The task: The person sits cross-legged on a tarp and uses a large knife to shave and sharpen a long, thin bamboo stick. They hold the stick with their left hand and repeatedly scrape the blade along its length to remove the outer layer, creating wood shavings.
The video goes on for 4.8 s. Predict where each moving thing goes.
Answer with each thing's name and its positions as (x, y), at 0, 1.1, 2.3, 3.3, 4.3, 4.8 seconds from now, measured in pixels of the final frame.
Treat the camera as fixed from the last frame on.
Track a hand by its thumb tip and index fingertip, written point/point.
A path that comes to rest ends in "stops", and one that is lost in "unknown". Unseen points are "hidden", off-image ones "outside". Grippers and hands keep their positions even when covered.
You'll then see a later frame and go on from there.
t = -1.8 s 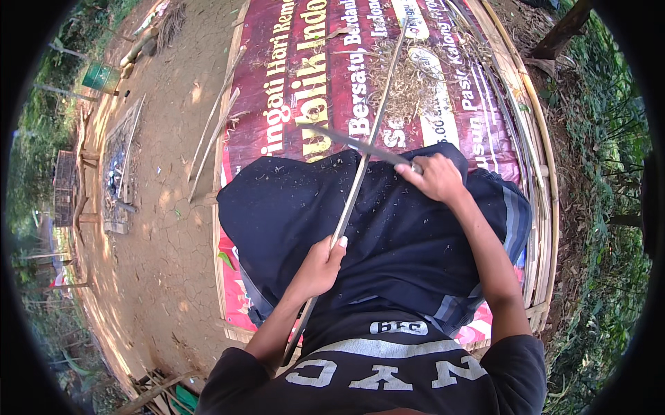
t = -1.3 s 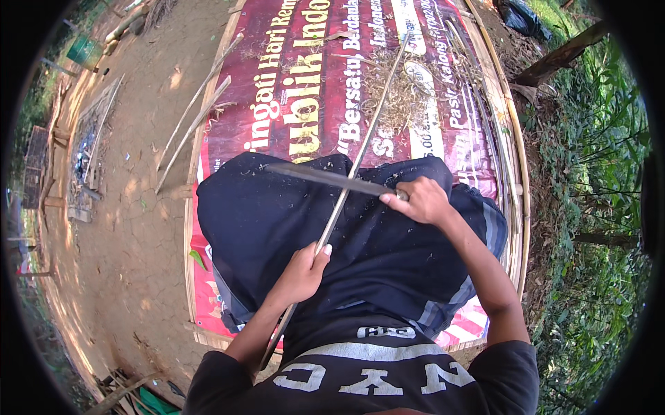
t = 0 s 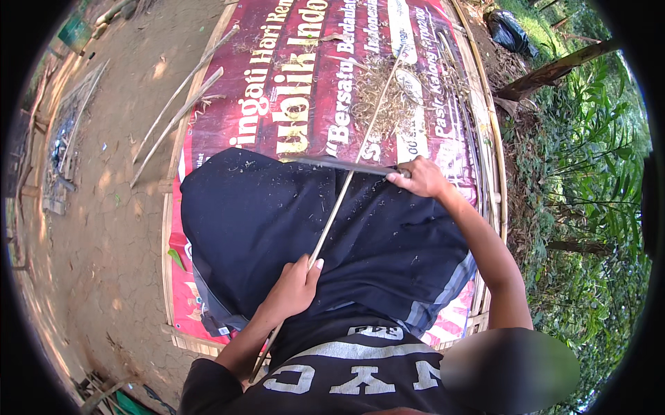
large knife: (345, 166) (326, 193) (368, 125) (337, 150) (287, 225) (384, 153)
long thin bamboo stick: (337, 207) (338, 208) (343, 196) (335, 193) (332, 192) (338, 192)
left hand: (321, 262)/(310, 276) (323, 265)/(313, 282) (323, 265)/(314, 282) (309, 220)/(323, 239) (310, 213)/(317, 241) (319, 218)/(323, 244)
right hand: (389, 179)/(404, 179) (369, 201)/(391, 196) (399, 143)/(419, 152) (373, 181)/(382, 196) (334, 246)/(360, 242) (402, 184)/(417, 197)

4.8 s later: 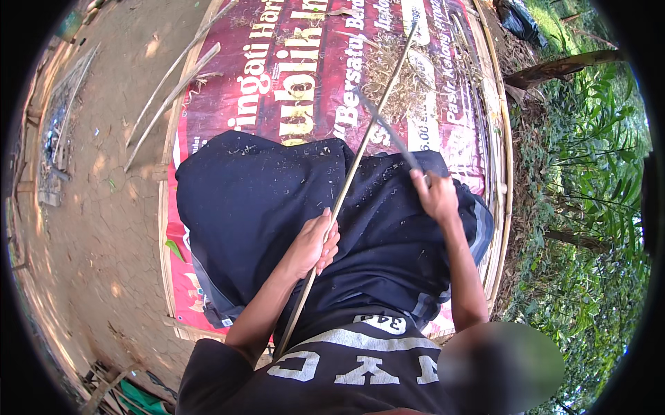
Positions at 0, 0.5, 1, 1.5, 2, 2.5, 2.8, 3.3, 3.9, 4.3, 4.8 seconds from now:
large knife: (395, 138) (292, 212) (301, 210) (334, 186) (342, 179) (346, 166) (358, 161) (364, 153) (351, 171) (402, 139) (396, 125)
long thin bamboo stick: (348, 182) (345, 180) (347, 187) (354, 190) (354, 192) (351, 193) (357, 194) (360, 198) (367, 209) (378, 212) (381, 214)
left hand: (327, 208)/(331, 237) (327, 206)/(329, 231) (333, 206)/(336, 230) (340, 204)/(342, 228) (338, 204)/(340, 229) (338, 203)/(341, 229) (340, 210)/(342, 234) (346, 211)/(348, 236) (356, 216)/(355, 240) (362, 225)/(361, 249) (365, 226)/(365, 250)
right hand: (413, 172)/(426, 186) (343, 232)/(370, 229) (352, 226)/(377, 217) (376, 209)/(398, 208) (383, 204)/(404, 204) (382, 196)/(403, 200) (393, 188)/(414, 193) (402, 186)/(419, 193) (393, 206)/(412, 207) (425, 175)/(432, 186) (420, 163)/(426, 162)

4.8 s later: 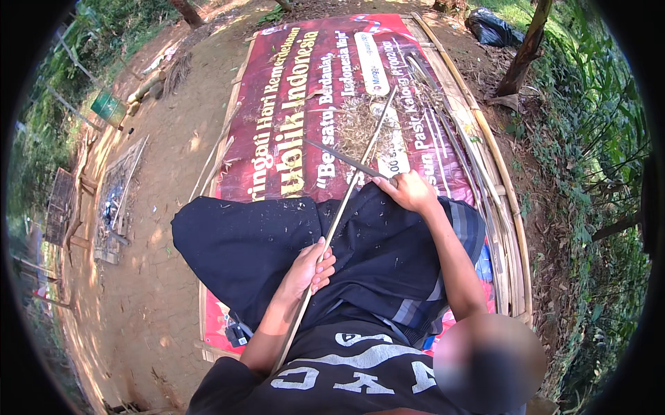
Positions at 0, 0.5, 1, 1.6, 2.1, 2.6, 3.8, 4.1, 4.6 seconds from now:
large knife: (352, 163) (344, 166) (349, 163) (334, 182) (368, 152) (323, 189) (370, 154) (318, 234) (334, 204)
long thin bamboo stick: (335, 224) (335, 219) (336, 212) (336, 203) (335, 199) (333, 196) (332, 213) stops
left hand: (323, 236)/(326, 254) (323, 235)/(326, 254) (320, 232)/(324, 251) (317, 232)/(322, 251) (312, 230)/(318, 249) (314, 221)/(320, 239) (320, 233)/(328, 251) (320, 230)/(339, 246) (322, 233)/(330, 250)
right hand: (378, 186)/(394, 187) (377, 186)/(397, 195) (378, 183)/(396, 196) (368, 194)/(388, 203) (393, 168)/(413, 183) (357, 204)/(381, 210) (385, 181)/(406, 186) (349, 237)/(375, 232) (354, 209)/(377, 217)

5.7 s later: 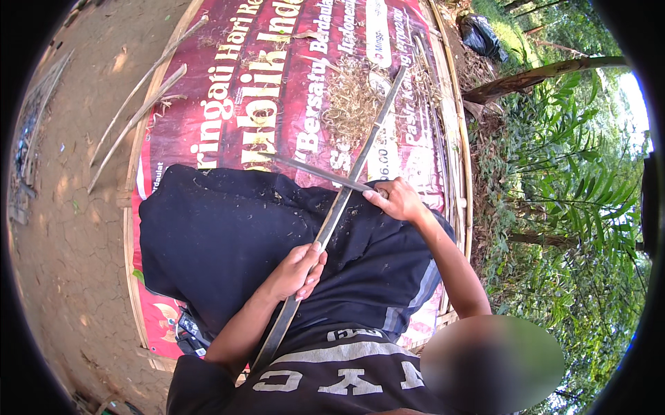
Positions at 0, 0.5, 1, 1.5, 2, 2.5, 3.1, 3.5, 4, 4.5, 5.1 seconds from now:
large knife: (327, 175) (334, 168) (351, 157) (367, 134) (358, 143) (372, 136) (308, 199) (336, 188) (348, 191) (349, 186) (300, 200)
long thin bamboo stick: (336, 213) (326, 226) (320, 240) (320, 237) (324, 230) (330, 220) (325, 227) (315, 239) (312, 227) (337, 197) (329, 191)
left hand: (319, 242)/(324, 263) (317, 237)/(323, 257) (318, 236)/(323, 254) (316, 234)/(323, 251) (313, 242)/(317, 261) (313, 244)/(317, 266) (299, 234)/(323, 254) (310, 261)/(311, 270) (286, 296)/(285, 303) (334, 215)/(336, 210) (323, 219)/(324, 230)
right hand: (366, 192)/(382, 196) (368, 189)/(382, 193) (374, 171)/(384, 171) (383, 158)/(394, 162) (380, 163)/(390, 171) (385, 160)/(391, 163) (344, 226)/(367, 235) (366, 235)/(376, 254) (371, 245)/(373, 263) (374, 236)/(375, 252) (332, 228)/(355, 236)

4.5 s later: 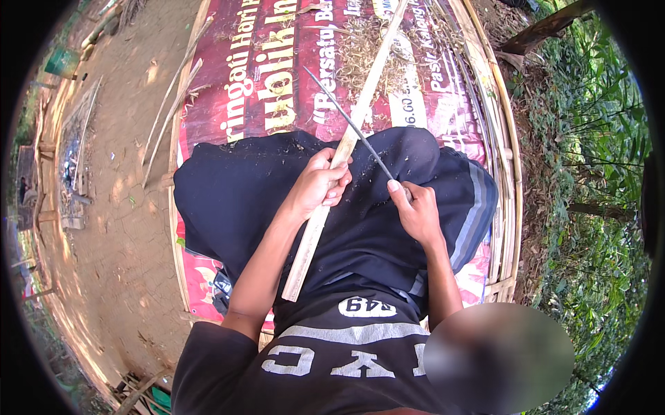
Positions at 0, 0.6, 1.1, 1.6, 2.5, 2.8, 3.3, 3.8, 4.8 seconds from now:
large knife: (359, 133) (315, 154) (334, 136) (318, 161) (353, 137) (348, 118) (435, 66) (375, 54) (326, 126)
long thin bamboo stick: (347, 145) (343, 142) (348, 143) (351, 148) (356, 147) (355, 139) (346, 147) (338, 140) (356, 122)
left hand: (345, 162)/(350, 159) (338, 170)/(343, 181) (341, 176)/(342, 184) (347, 182)/(345, 189) (350, 186)/(344, 196) (348, 179)/(342, 188) (341, 167)/(336, 178) (323, 149)/(343, 159) (329, 149)/(346, 172)
right hand: (389, 182)/(399, 202) (345, 176)/(376, 185) (363, 155)/(393, 165) (360, 172)/(392, 172) (388, 152)/(413, 152) (380, 137)/(414, 145) (437, 84)/(456, 109) (408, 104)/(427, 136) (367, 152)/(392, 155)

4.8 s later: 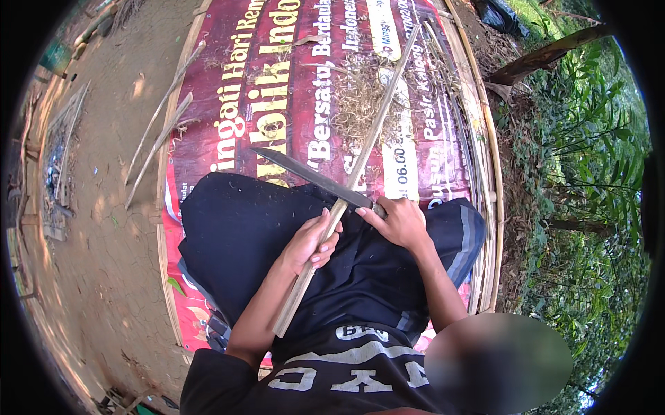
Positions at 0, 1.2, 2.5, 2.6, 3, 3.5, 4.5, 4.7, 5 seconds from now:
large knife: (320, 181) (314, 200) (320, 188) (318, 199) (319, 195) (336, 189) (365, 146) (322, 204) (367, 143)
long thin bamboo stick: (351, 182) (342, 204) (345, 209) (346, 213) (344, 213) (353, 206) (350, 206) (345, 206) (346, 210)
left hand: (324, 208)/(340, 231) (328, 220)/(332, 244) (336, 221)/(338, 242) (336, 224)/(337, 247) (333, 224)/(338, 247) (339, 227)/(343, 250) (340, 218)/(344, 242) (332, 225)/(337, 249) (333, 225)/(340, 248)
right hand: (361, 211)/(384, 211) (359, 221)/(382, 219) (356, 211)/(377, 209) (367, 200)/(389, 198) (365, 212)/(383, 206) (376, 208)/(395, 204) (393, 173)/(412, 185) (369, 215)/(388, 201) (388, 168)/(405, 178)

